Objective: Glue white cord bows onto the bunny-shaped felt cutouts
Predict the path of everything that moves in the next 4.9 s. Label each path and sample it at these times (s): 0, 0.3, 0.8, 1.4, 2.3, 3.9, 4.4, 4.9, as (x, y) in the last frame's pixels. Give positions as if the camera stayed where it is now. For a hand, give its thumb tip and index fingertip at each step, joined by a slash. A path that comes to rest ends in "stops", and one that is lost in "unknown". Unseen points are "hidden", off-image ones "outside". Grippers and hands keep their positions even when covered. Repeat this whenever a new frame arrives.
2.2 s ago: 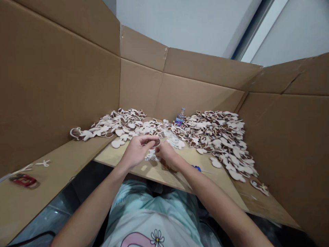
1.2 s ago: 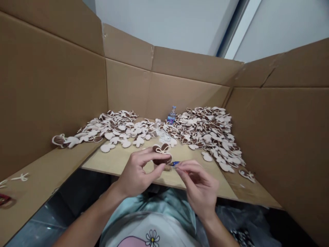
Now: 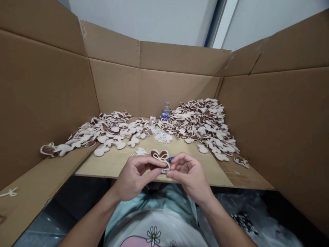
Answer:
blue hot glue gun: (172, 159) (172, 159) (172, 159) (172, 159) (172, 159) (187, 149) (184, 144) (182, 147)
brown felt bunny with bow: (160, 161) (157, 159) (158, 159) (163, 177) hidden hidden hidden hidden
brown felt bunny with bow: hidden hidden hidden hidden hidden (132, 136) (145, 148) (149, 148)
small white label: (164, 171) (165, 173) (166, 177) (167, 181) hidden hidden hidden hidden
left hand: (161, 171)/(166, 167) (164, 170)/(159, 168) (164, 171)/(163, 166) (161, 178)/(162, 179) (151, 182)/(142, 184) (131, 136)/(133, 131) (150, 149)/(146, 145) (153, 155)/(151, 147)
right hand: (167, 174)/(173, 164) (177, 161)/(177, 161) (183, 150)/(179, 159) (166, 168)/(166, 176) (181, 153)/(180, 160) (189, 157)/(190, 158) (180, 154)/(185, 149) (179, 157)/(183, 157)

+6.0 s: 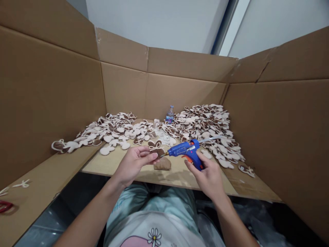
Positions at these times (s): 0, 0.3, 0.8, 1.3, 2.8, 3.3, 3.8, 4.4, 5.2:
blue hot glue gun: (187, 151) (188, 151) (190, 150) (183, 163) (189, 162) stops
brown felt bunny with bow: (156, 150) (156, 150) (155, 149) (147, 146) (135, 137) (150, 146) (168, 160) (172, 167) (174, 169)
small white label: hidden hidden hidden hidden hidden (166, 157) (179, 175) (179, 181) (178, 184)
left hand: (159, 155)/(158, 154) (159, 155)/(158, 153) (159, 155)/(158, 154) (151, 147)/(151, 146) (136, 139)/(131, 136) (150, 151)/(151, 147) (166, 172)/(173, 167) (171, 182)/(174, 175) (171, 185)/(173, 180)
right hand: (186, 160)/(187, 159) (187, 161)/(188, 160) (189, 159)/(190, 159) (184, 168)/(188, 172) unknown

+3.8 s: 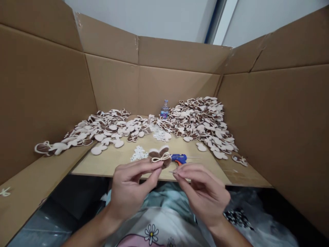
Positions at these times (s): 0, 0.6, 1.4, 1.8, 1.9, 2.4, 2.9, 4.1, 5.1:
blue hot glue gun: (179, 159) (179, 159) (179, 159) (179, 159) (179, 159) (179, 159) (179, 159) (179, 159) (180, 152)
brown felt bunny with bow: (160, 158) (164, 165) (166, 166) (167, 169) (167, 169) (168, 164) (169, 166) hidden hidden
small white label: (172, 172) (171, 179) (171, 182) (172, 185) (173, 185) (172, 177) (172, 178) hidden hidden
left hand: (159, 171)/(165, 164) (164, 180)/(166, 173) (164, 183)/(165, 178) (166, 184)/(162, 182) (167, 185)/(162, 181) (167, 175)/(165, 172) (166, 174)/(167, 173) (128, 139)/(132, 144) (125, 147)/(128, 142)
right hand: (179, 177)/(179, 175) (179, 184)/(181, 187) (177, 187)/(183, 192) (178, 186)/(187, 192) (178, 187)/(188, 191) (174, 182)/(182, 168) (176, 186)/(180, 165) (172, 160)/(172, 152) (184, 160)/(183, 163)

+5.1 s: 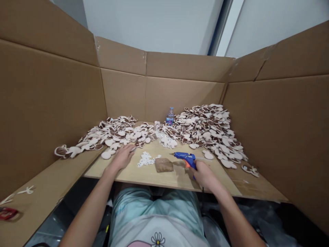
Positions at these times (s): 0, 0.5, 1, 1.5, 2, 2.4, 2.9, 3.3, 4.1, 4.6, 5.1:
blue hot glue gun: (187, 158) (187, 152) (187, 153) (185, 155) (186, 155) (186, 154) (187, 154) (188, 153) (187, 158) (184, 166) (170, 167)
brown felt bunny with bow: hidden (119, 143) (146, 146) (155, 150) (156, 151) (156, 151) (156, 151) (155, 151) (151, 149) (142, 144) (141, 146)
left hand: (133, 152)/(136, 147) (123, 143)/(124, 138) (146, 149)/(141, 147) (155, 152)/(148, 154) (157, 154)/(148, 154) (157, 155)/(149, 154) (157, 154)/(148, 153) (157, 153)/(148, 153) (153, 151)/(146, 152) (144, 146)/(138, 147) (143, 146)/(138, 146)
right hand: (190, 167)/(190, 170) (189, 162)/(189, 159) unknown

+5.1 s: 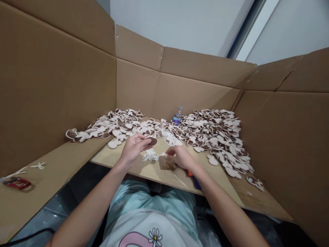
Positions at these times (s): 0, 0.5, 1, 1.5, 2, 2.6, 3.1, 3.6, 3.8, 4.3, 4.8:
right hand: (170, 157)/(167, 156) (154, 155)/(155, 153) (155, 155)/(157, 153) (152, 155)/(153, 153) (154, 155)/(155, 153) (153, 154)/(153, 152) (152, 153)/(151, 150) stops

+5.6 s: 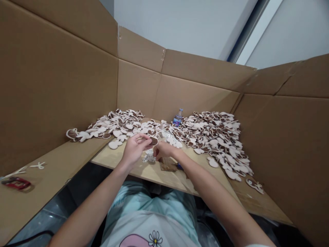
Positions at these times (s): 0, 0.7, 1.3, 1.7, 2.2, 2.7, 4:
brown felt bunny with bow: (153, 140) (163, 145) (176, 151) (178, 155) (181, 159) (183, 161) (179, 174)
small white label: hidden (175, 166) (183, 166) (189, 169) (187, 173) (187, 176) hidden
left hand: (154, 140)/(149, 140) (163, 148)/(165, 146) (177, 168)/(179, 156) (180, 172)/(181, 160) (181, 174)/(182, 165) (181, 176)/(183, 170) (183, 189)/(178, 181)
right hand: (157, 160)/(155, 159) (176, 171)/(176, 170) (186, 169)/(184, 165) (192, 175)/(188, 172) (189, 178)/(189, 176) (190, 179)/(191, 179) (183, 178)/(180, 176)

